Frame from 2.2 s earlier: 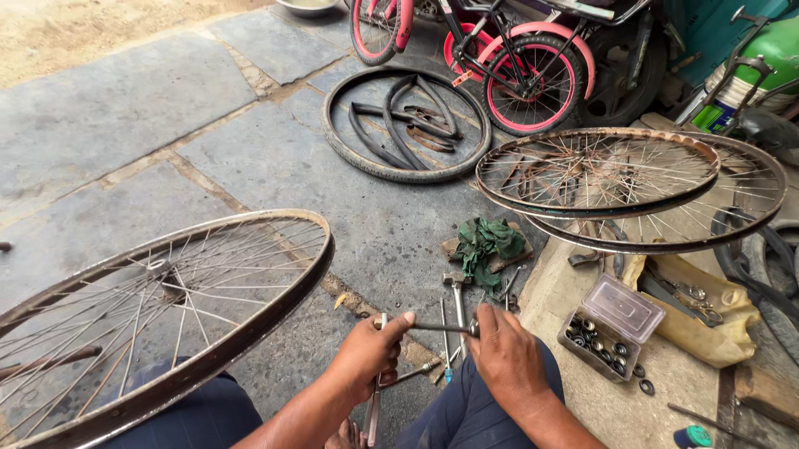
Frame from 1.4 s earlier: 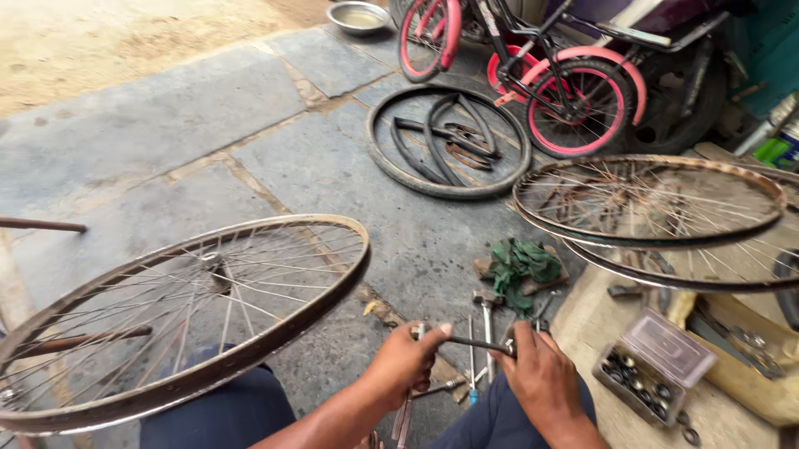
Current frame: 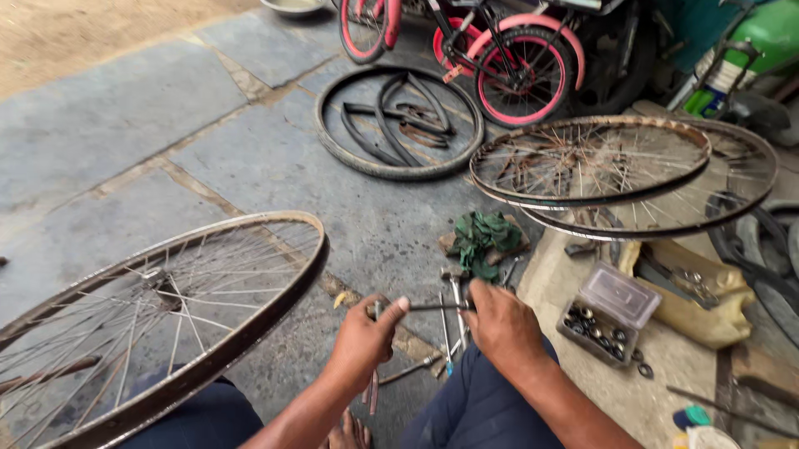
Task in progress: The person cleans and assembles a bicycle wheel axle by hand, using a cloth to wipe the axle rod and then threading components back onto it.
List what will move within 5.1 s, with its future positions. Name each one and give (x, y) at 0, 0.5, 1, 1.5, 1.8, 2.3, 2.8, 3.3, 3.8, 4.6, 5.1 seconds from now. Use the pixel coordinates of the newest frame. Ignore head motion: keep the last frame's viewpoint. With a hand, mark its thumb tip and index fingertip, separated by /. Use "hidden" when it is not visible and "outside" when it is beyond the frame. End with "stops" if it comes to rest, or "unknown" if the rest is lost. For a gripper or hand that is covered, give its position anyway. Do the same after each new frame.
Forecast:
dark metal axle rod: (426, 307) (424, 324) (421, 319) (418, 315) (416, 314) (418, 317) (411, 311) (415, 321) (426, 340) (430, 340) (436, 353)
long silver pliers: (375, 372) (375, 392) (368, 379) (364, 382) (361, 382) (371, 317) (367, 384) (363, 319) (380, 337) (382, 337) (390, 353)
left hand: (404, 300)/(387, 308) (402, 314)/(388, 340) (403, 305)/(390, 330) (392, 301)/(380, 328) (392, 304)/(379, 328) (400, 312)/(383, 327) (387, 303)/(374, 327) (392, 313)/(381, 328) (409, 335)/(388, 344) (409, 333)/(397, 337) (419, 352)/(396, 354)
right hand: (464, 313)/(477, 297) (462, 321)/(473, 317) (460, 326)/(460, 312) (459, 317)/(461, 305) (458, 322)/(464, 313) (455, 332)/(446, 308) (452, 304)/(453, 293) (453, 330)/(457, 326) (470, 356)/(459, 357) (464, 350)/(467, 346) (476, 367)/(470, 369)

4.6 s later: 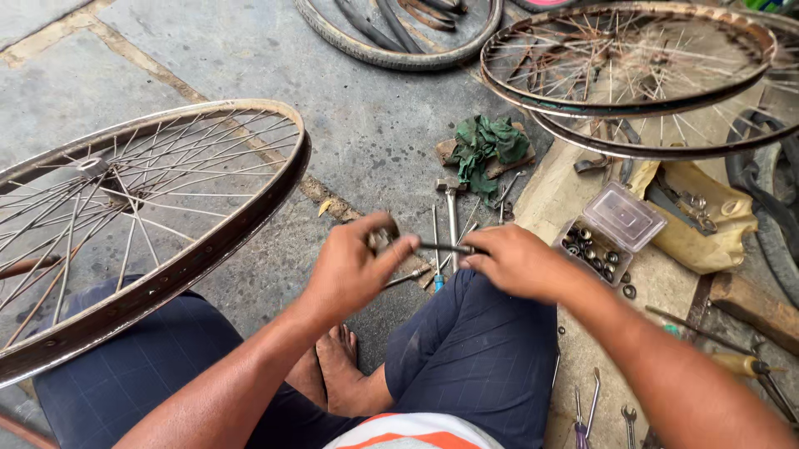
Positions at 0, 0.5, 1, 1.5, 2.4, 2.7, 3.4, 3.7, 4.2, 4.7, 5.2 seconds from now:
dark metal axle rod: (431, 246) (437, 260) (427, 239) (421, 235) (422, 224) (421, 236) (421, 252) (415, 230) (429, 274) (412, 258) (415, 242)
long silver pliers: (380, 239) (388, 257) (371, 232) (371, 229) (349, 290) (367, 230) (375, 245) (344, 293) (379, 261) (364, 226) hidden
left hand: (410, 237)/(396, 240) (421, 258)/(395, 258) (403, 230)/(384, 239) (403, 222)/(387, 236) (388, 201)/(377, 230) (395, 219)/(381, 231) (405, 238)/(385, 243) (390, 207)/(380, 232) (410, 261)/(397, 259) (392, 223)/(382, 230) (395, 212)/(385, 227)
right hand: (466, 258)/(469, 255) (478, 276)/(470, 277) (461, 258)/(459, 246) (460, 258)/(462, 237) (470, 237)/(476, 227) (460, 261)/(461, 238) (464, 268)/(460, 252) (461, 255)/(469, 240) (473, 291)/(458, 300) (450, 297)/(454, 309) (459, 270)/(466, 270)

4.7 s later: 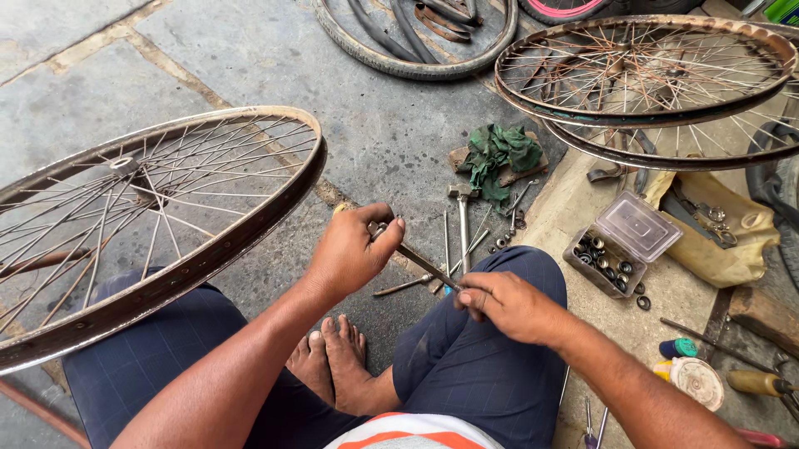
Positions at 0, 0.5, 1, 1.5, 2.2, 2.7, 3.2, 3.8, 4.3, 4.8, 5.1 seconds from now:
dark metal axle rod: (422, 262) (425, 246) (456, 262) (453, 262) (459, 262) (460, 273) (466, 258) (393, 186) (434, 225) (436, 218) (434, 218)
long silver pliers: (376, 229) hidden hidden hidden (398, 339) (379, 213) (406, 319) (408, 268) (367, 238) (340, 227) (353, 241)
silver open-ended spanner: (643, 435) (643, 435) (643, 435) (643, 435) (643, 435) (643, 435) (649, 440) (653, 443) (621, 389) (490, 209) (479, 201)
left hand: (402, 226)/(393, 234) (405, 216)/(396, 231) (426, 284)/(434, 268) (433, 272)/(421, 281) (437, 278)/(428, 276) (418, 283)/(423, 269) (436, 273)/(428, 285) (383, 216)/(395, 237) (418, 255)/(403, 255) (420, 243)/(402, 246) (422, 241)/(415, 241)
right hand: (459, 301)/(463, 313) (468, 275)/(475, 275) (493, 259)/(497, 247) (489, 264)/(488, 252) (492, 265)/(491, 245) (487, 280)/(487, 270) (515, 249)/(519, 225) (650, 448)/(658, 445) (626, 369)/(635, 352) (488, 222)/(486, 196) (485, 220)/(481, 193)

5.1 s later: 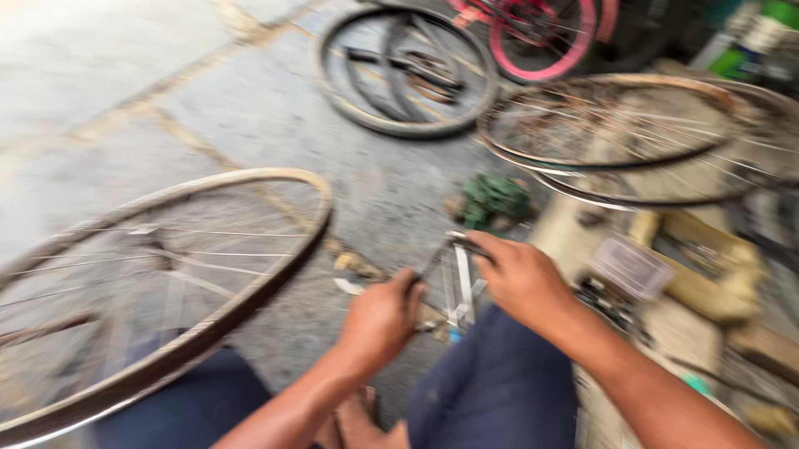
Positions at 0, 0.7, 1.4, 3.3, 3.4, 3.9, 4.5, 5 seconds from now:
dark metal axle rod: (431, 263) (435, 259) (441, 288) hidden hidden hidden (455, 306) (463, 316)
silver open-ended spanner: (472, 247) (470, 241) (470, 265) hidden hidden hidden (358, 252) (358, 252)
left hand: (420, 286)/(414, 286) (425, 284)/(416, 291) (426, 304)/(417, 315) unknown
right hand: (479, 263)/(473, 238) (477, 256)/(470, 223) (467, 239)/(467, 230) (451, 258)/(446, 242) (453, 257)/(447, 245) (507, 277)/(505, 250) (484, 288)/(476, 270) (484, 305)/(485, 285)

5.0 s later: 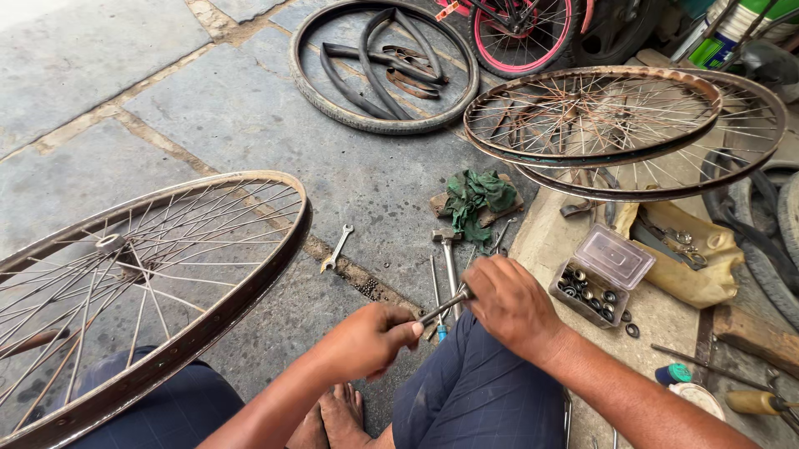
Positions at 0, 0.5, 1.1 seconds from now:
left hand: (418, 329)/(406, 348) (422, 334)/(411, 343) (422, 328)/(409, 331)

